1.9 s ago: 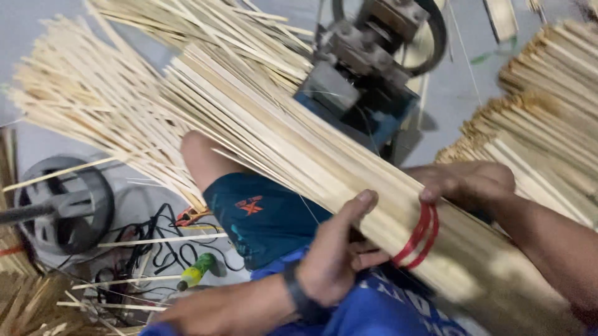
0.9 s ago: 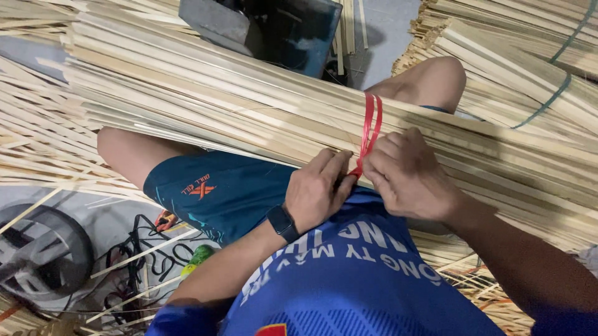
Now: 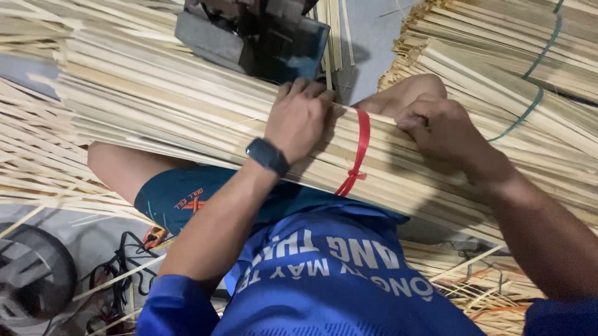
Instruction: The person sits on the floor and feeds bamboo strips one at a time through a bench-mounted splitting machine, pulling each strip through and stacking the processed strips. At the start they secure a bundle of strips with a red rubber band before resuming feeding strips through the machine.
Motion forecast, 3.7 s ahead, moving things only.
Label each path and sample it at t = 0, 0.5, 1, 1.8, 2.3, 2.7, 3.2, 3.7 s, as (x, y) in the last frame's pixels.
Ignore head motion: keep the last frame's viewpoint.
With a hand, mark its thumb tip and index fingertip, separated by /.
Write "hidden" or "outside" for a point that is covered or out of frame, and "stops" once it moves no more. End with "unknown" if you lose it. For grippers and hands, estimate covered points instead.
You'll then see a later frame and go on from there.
large bundle of bamboo strips: (327, 149) (329, 158) (332, 169) (327, 168) (329, 166) (329, 165) (330, 169) (330, 163)
bamboo strip: hidden hidden hidden (367, 142) (380, 152) (404, 155) (411, 164) hidden
left hand: (336, 105)/(328, 96) (332, 123)/(322, 118) (339, 157)/(331, 126) (332, 166)/(324, 152) (329, 164)/(320, 152) stops
right hand: (400, 120)/(400, 123) (408, 147)/(405, 137) (389, 162)/(393, 156) (388, 156)/(383, 154) (411, 171)/(398, 165) (437, 180)/(429, 161) (415, 171)/(410, 155) (391, 145)/(383, 134)

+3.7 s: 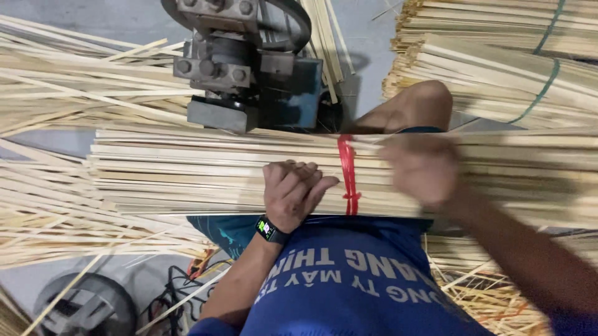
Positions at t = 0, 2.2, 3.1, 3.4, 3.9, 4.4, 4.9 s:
bamboo strip: hidden (384, 109) (165, 82) (71, 68) (31, 56) (72, 34) (65, 42)
bamboo strip: hidden hidden hidden hidden (410, 117) (324, 97) (114, 65)
left hand: (332, 185)/(317, 179) (112, 94)/(111, 93) (121, 62)/(130, 52) (116, 56)/(128, 53) (99, 79)/(110, 67) (103, 49)/(127, 50) (113, 56)/(131, 53)
right hand: (391, 158)/(381, 149) (557, 142)/(548, 133) (367, 146)/(371, 145) (410, 170)/(418, 161) (484, 130)/(489, 126) (333, 162)/(335, 149) (426, 143)/(423, 146)

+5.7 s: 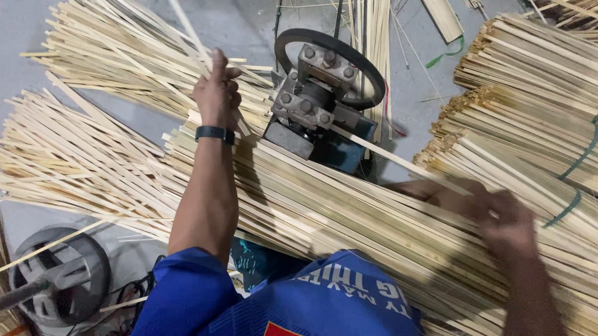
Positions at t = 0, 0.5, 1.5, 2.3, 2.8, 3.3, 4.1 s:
handful of bamboo strips: (204, 56) (220, 56) (200, 59) (209, 47) (165, 34) (199, 52) (197, 56)
bamboo strip: (448, 185) (388, 147) hidden hidden hidden hidden hidden
bamboo strip: hidden hidden (446, 182) (239, 68) (146, 30) hidden hidden
left hand: (213, 51)/(225, 70) (224, 48)/(242, 55) (208, 50)/(220, 70) (226, 47)/(233, 57) (167, 35)/(190, 42) (201, 40)/(219, 48) (211, 51)/(214, 69)
right hand: (476, 204)/(474, 193) (394, 206)/(396, 205) (472, 204)/(469, 192) (422, 140)/(419, 141) (379, 140)/(376, 137) (381, 189)/(381, 186) (440, 204)/(439, 199)

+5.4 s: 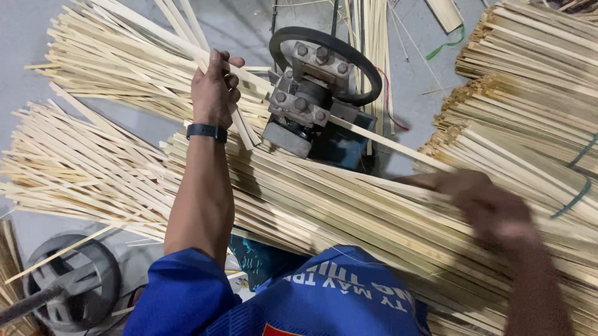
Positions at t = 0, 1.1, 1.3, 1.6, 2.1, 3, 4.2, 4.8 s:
handful of bamboo strips: (204, 56) (203, 52) (205, 53) (193, 49) (164, 40) (189, 59) (211, 52) (187, 46)
bamboo strip: (411, 190) (379, 147) (253, 84) (158, 38) hidden hidden hidden hidden
bamboo strip: hidden hidden hidden hidden hidden (446, 182) (348, 127) hidden
left hand: (214, 50)/(225, 57) (207, 42)/(223, 53) (213, 44)/(224, 54) (200, 43)/(210, 50) (153, 24)/(182, 38) (199, 57)/(210, 62) (221, 46)/(233, 56) (194, 46)/(215, 56)
right hand: (460, 202)/(461, 202) (379, 203)/(382, 196) (441, 204)/(447, 200) (512, 220)/(509, 212) (391, 186)/(392, 186) (541, 213)/(544, 227) (395, 206)/(403, 204) (520, 201)/(518, 204)

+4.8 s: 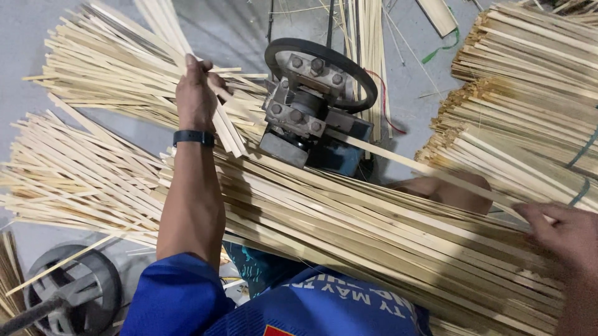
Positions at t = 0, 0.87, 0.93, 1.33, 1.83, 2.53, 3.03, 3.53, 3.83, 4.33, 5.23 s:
handful of bamboo strips: (185, 58) (201, 63) (198, 63) (145, 55) (191, 73) (201, 59) (188, 70) (210, 64) (205, 64) (165, 58) (184, 56)
bamboo strip: (448, 178) (251, 92) (233, 85) (126, 49) hidden hidden hidden hidden hidden hidden hidden
bamboo strip: hidden (409, 192) (420, 194) (455, 183) (398, 159) (157, 47) hidden hidden hidden hidden hidden
bamboo strip: hidden hidden hidden hidden hidden (455, 208) (437, 178) (256, 97) (181, 65) hidden hidden
bamboo strip: hidden hidden hidden hidden hidden hidden hidden hidden hidden (430, 203) (383, 154)
left hand: (192, 57)/(213, 67) (211, 60)/(225, 72) (207, 60)/(222, 71) (148, 57)/(173, 62) (201, 63)/(209, 81) (222, 64)/(225, 75) (196, 68)/(213, 79) (229, 67)/(233, 79) (224, 66)/(227, 76) (177, 57)/(189, 64) (178, 62)/(217, 67)
right hand: (520, 205)/(519, 207) (455, 203)/(452, 197) (484, 212)/(491, 211) (524, 208)/(524, 208) (381, 193)/(385, 187) (518, 217)/(517, 213) (435, 192)/(435, 175) (389, 210)/(392, 209) (402, 224)/(404, 216) (483, 225)/(486, 221) (378, 218)/(387, 205)

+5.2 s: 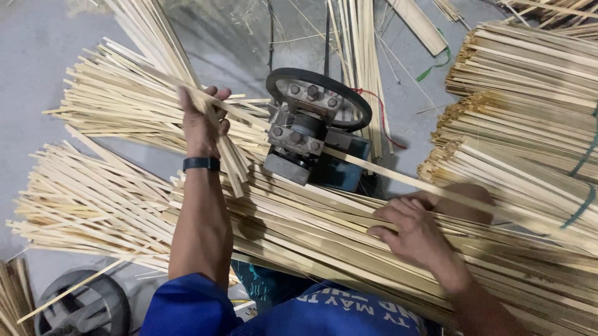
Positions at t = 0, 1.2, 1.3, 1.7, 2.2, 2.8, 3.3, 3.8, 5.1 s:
handful of bamboo strips: (182, 82) (178, 93) (187, 93) (198, 86) (178, 87) (202, 97) (222, 92) (179, 88) (173, 85)
bamboo strip: hidden (419, 186) (396, 178) (249, 119) (134, 71) hidden hidden hidden hidden
bamboo strip: hidden hidden hidden hidden (449, 207) (390, 167) (211, 98) hidden hidden
bamboo strip: hidden hidden hidden hidden hidden hidden hidden (459, 201) (134, 73)
left hand: (177, 88)/(214, 91) (193, 94)/(209, 107) (210, 96)/(219, 107) (220, 90)/(228, 99) (195, 87)/(207, 94) (228, 100)/(232, 110) (238, 96)/(245, 102) (183, 85)/(210, 92) (190, 86)/(203, 91)
right hand: (371, 230)/(379, 217) (399, 195)/(405, 180) (369, 203)/(372, 182) (351, 209)/(353, 210) (494, 212)/(504, 221) (366, 211)/(374, 201) (390, 219)/(394, 217) (496, 215)/(499, 217) (542, 236)/(548, 244)

